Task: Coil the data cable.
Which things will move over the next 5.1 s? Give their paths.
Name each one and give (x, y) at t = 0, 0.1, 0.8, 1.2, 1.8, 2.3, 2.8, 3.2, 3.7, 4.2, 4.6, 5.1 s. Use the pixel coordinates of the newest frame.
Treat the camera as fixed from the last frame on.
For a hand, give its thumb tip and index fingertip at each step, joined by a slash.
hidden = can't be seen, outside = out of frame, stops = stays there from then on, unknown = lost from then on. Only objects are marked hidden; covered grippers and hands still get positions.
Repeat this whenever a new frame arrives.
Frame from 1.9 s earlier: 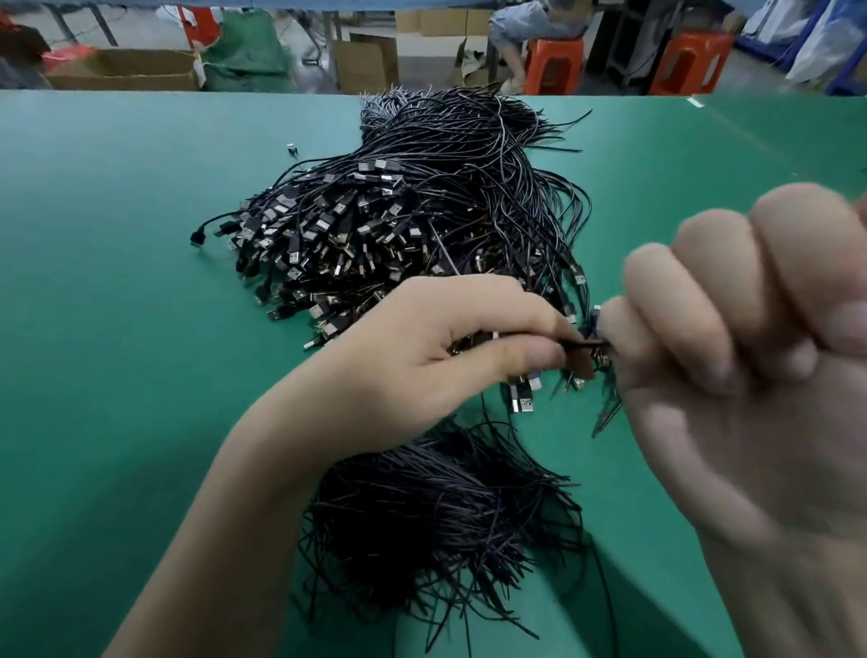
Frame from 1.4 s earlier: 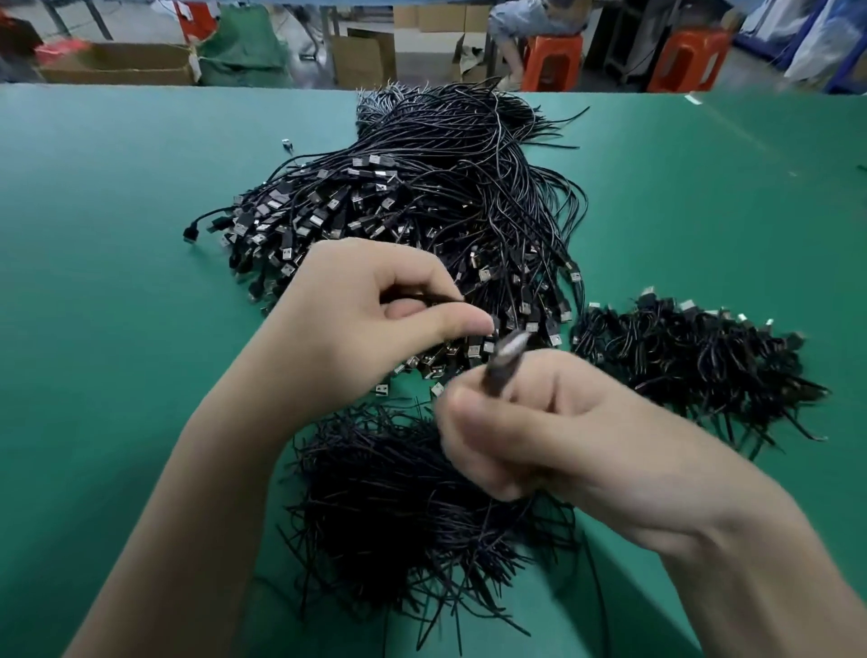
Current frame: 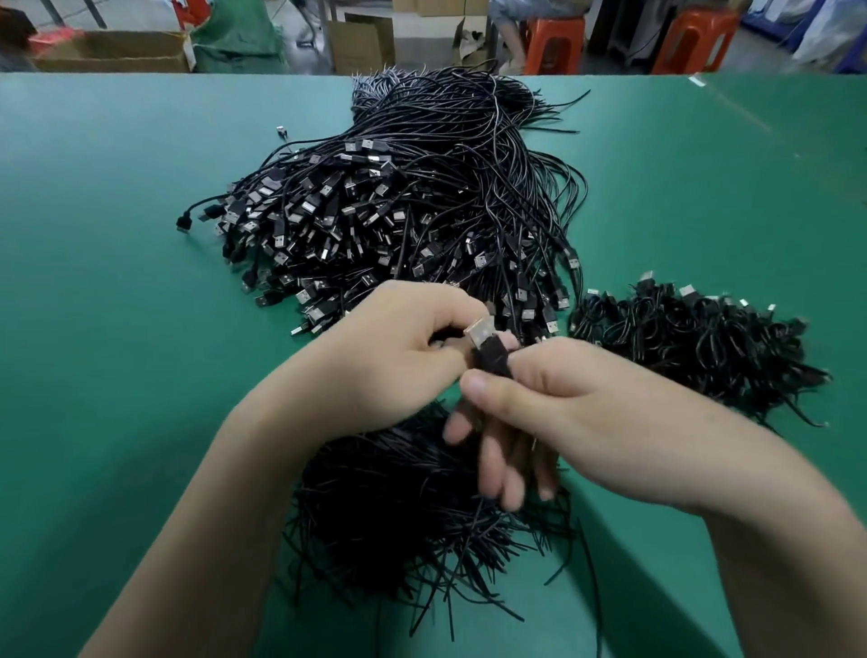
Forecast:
black USB data cable: (493, 357) (508, 333) (583, 318) (492, 329) (518, 347) (562, 315) (535, 340) (521, 352) (512, 329) (477, 325) (463, 333) (477, 312)
left hand: (467, 341)/(483, 375) (480, 320)/(483, 353) (556, 356)/(543, 387) (473, 303)/(448, 359) (519, 313)/(501, 362) (539, 396)/(513, 413) (490, 305)/(527, 295) (502, 298)/(511, 330) (498, 290)/(500, 321) (471, 271)/(480, 295) (471, 270)/(477, 279) (467, 260)/(472, 278)
right hand: (464, 372)/(465, 442) (479, 349)/(469, 394) (641, 193)/(646, 243) (462, 334)/(439, 406) (518, 274)/(460, 310) (580, 247)/(540, 261) (505, 280)/(516, 363) (504, 295)/(496, 378) (493, 321)/(457, 354) (482, 298)/(468, 319) (486, 291)/(457, 346) (467, 306)/(461, 365)

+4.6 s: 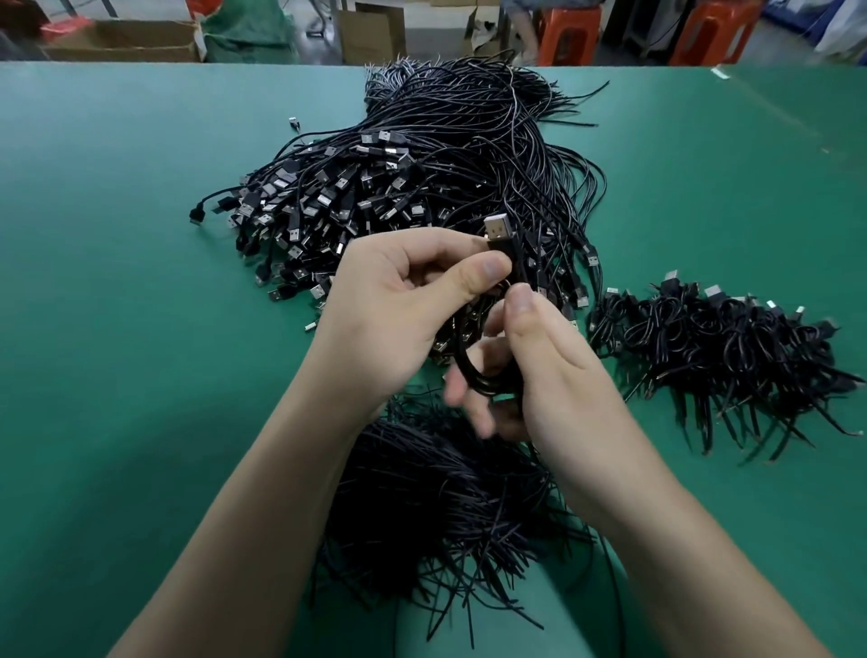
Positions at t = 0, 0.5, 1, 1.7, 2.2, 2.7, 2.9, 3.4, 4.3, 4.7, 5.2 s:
black USB data cable: (488, 332) (503, 311) (505, 271) (493, 269) (558, 261) (560, 256) (563, 256) (545, 252) (536, 250) (540, 246) (538, 261)
black twist tie: hidden hidden hidden hidden hidden hidden (477, 398) (536, 282) (548, 276) (543, 269) (550, 261)
left hand: (497, 267)/(504, 277) (493, 257)/(497, 275) (546, 274)/(559, 279) (516, 264)/(533, 258) (483, 433)/(489, 427) (486, 408)/(483, 410) (470, 382)/(467, 390) (513, 289)/(540, 283) (531, 284)/(540, 278) (538, 277)/(551, 290) (540, 265)/(522, 332)
right hand: (514, 290)/(480, 346) (493, 304)/(486, 366) (532, 294)/(503, 272) (516, 292)/(512, 349) (563, 270)/(555, 328) (565, 268)/(555, 327) (570, 269)/(558, 325) (557, 268)/(546, 327) (552, 267)/(535, 327) (552, 264)/(534, 329) (542, 271)/(532, 339)

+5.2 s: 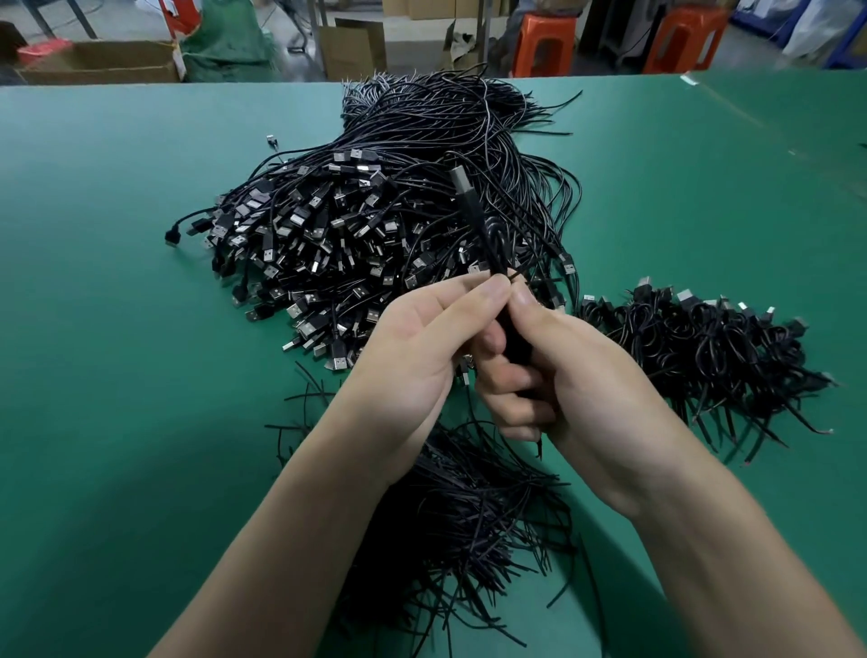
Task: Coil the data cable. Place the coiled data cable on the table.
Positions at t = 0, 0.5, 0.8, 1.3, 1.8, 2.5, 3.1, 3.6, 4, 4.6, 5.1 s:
black USB data cable: (500, 278) (478, 280) (490, 304) (481, 330) (520, 299) (523, 327) (510, 289) (512, 325) (513, 279) (513, 314) (611, 310)
black twist tie: (512, 278) (508, 292) (501, 314) (486, 333) hidden hidden hidden hidden hidden hidden hidden
left hand: (503, 282)/(487, 349) (482, 286)/(504, 313) (490, 313)/(523, 348) (469, 334)/(494, 360) (489, 299)/(517, 306) (499, 325)/(535, 299) (502, 324)/(496, 253) (482, 298)/(514, 306) (501, 320)/(510, 254) (477, 324)/(511, 327) (480, 351)/(509, 346)
right hand: (506, 288)/(498, 356) (494, 308)/(473, 351) (499, 318)/(510, 307) (477, 342)/(500, 346) (535, 313)/(539, 299) (528, 320)/(538, 308) (518, 305)/(533, 305) (522, 305)/(525, 305) (509, 315)/(521, 312) (524, 298)/(522, 297) (616, 317)/(613, 296)

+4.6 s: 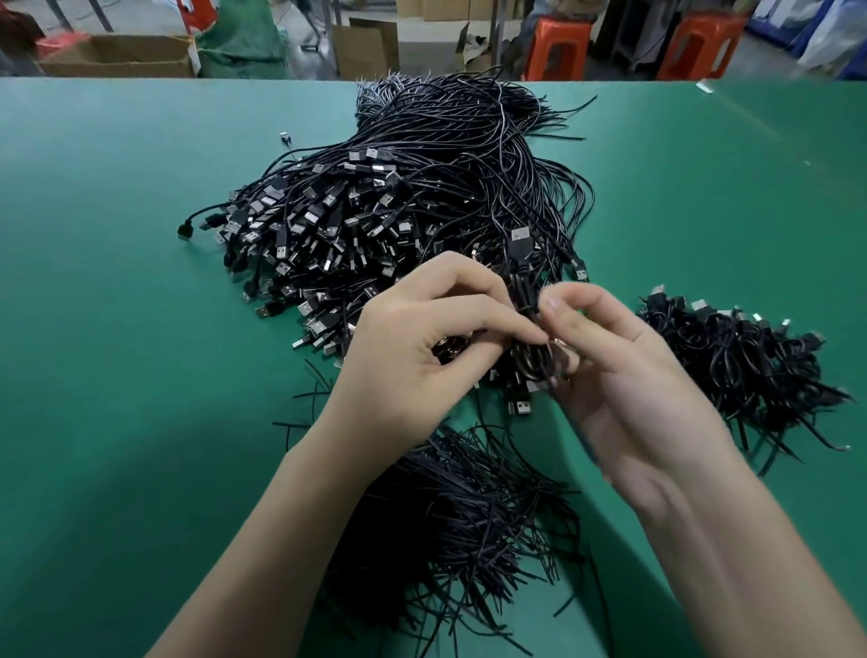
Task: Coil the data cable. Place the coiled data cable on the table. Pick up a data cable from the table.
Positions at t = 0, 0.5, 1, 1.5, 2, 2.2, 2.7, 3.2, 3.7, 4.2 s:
black USB data cable: (528, 319) (625, 318) hidden hidden hidden hidden hidden hidden hidden hidden
black USB data cable: hidden hidden hidden hidden (504, 296) (525, 323) (549, 306) (545, 302) (571, 283) (633, 322)
left hand: (491, 328)/(526, 332) (491, 355)/(521, 350) (516, 347)/(506, 360) (521, 341)/(501, 350) (518, 324)/(479, 366) (554, 374)/(500, 405) (466, 322)/(498, 287) (511, 330)/(551, 367) (540, 343)/(508, 383) (556, 361)/(566, 415)
right hand: (541, 303)/(539, 302) (630, 325)/(627, 303) (568, 352)/(582, 312) (572, 344)/(584, 387) (561, 296)/(492, 344) (531, 308)/(468, 351) (548, 302)/(554, 324) (641, 215)/(651, 280) (546, 282)/(517, 368) (673, 216)/(637, 193)

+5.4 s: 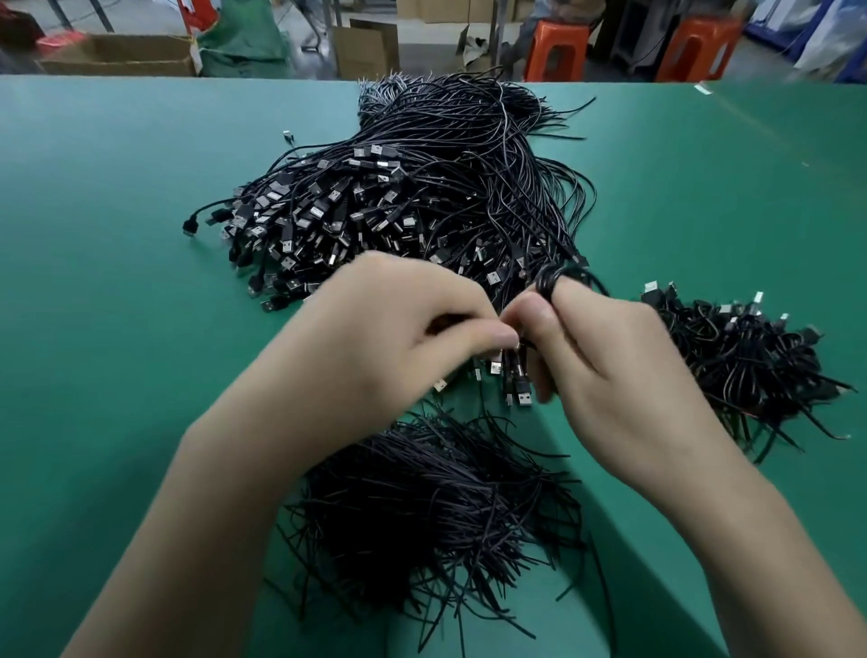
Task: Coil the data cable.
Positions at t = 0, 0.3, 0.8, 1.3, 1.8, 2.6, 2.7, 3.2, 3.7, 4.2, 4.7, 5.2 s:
black USB data cable: (553, 279) (517, 337) (526, 390) (456, 279) (555, 276) (520, 268) (513, 267) (514, 306) (492, 263) (517, 283) (522, 276) (507, 279)
left hand: (517, 326)/(502, 360) (509, 308)/(515, 307) (498, 300)/(478, 328) (431, 229)/(420, 261) (558, 316)/(539, 316) (545, 283)/(499, 363) (537, 283)/(504, 368) (500, 261)/(528, 278) (498, 275)/(519, 300) (445, 457)/(445, 456) (448, 429)/(440, 436) (412, 323)/(417, 337)
right hand: (525, 296)/(518, 351) (509, 347)/(469, 398) (494, 320)/(470, 359) (586, 254)/(551, 319) (571, 260)/(517, 275) (526, 303)/(528, 349) (520, 295)/(518, 343) (512, 296)/(495, 359) (504, 301)/(507, 361) (516, 300)/(529, 357) (519, 296)/(528, 354) (516, 301)/(516, 352)

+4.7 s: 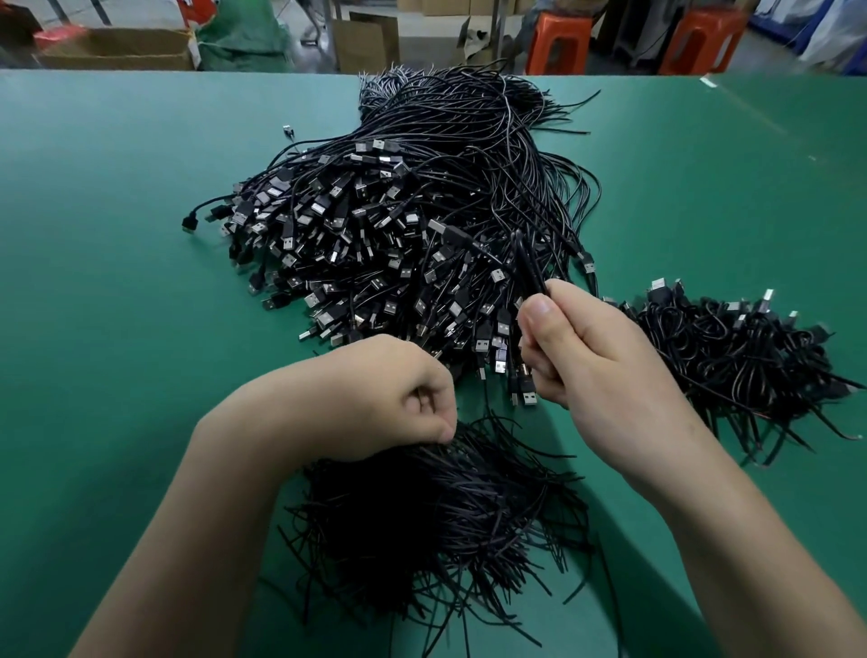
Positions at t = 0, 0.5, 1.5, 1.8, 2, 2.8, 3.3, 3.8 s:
black USB data cable: (530, 274) (515, 277) (515, 270) (546, 259) (544, 258) (529, 282) (515, 272) (527, 324)
black twist tie: hidden (453, 318) (502, 294) (521, 297) (526, 285) (549, 310) (536, 294) (532, 303)
left hand: (453, 429)/(445, 437) (416, 322)/(421, 336) (496, 295)/(509, 296) (497, 296)/(529, 278) (509, 309)/(533, 272) (537, 292)/(546, 319) (512, 280)/(538, 325) (527, 312)/(551, 343)
right hand: (527, 294)/(536, 354) (524, 300)/(523, 352) (518, 290)/(534, 353) (543, 281)/(547, 341) (539, 279)/(542, 342) (522, 317)/(539, 382) (528, 299)/(535, 282) (535, 300)/(546, 303)

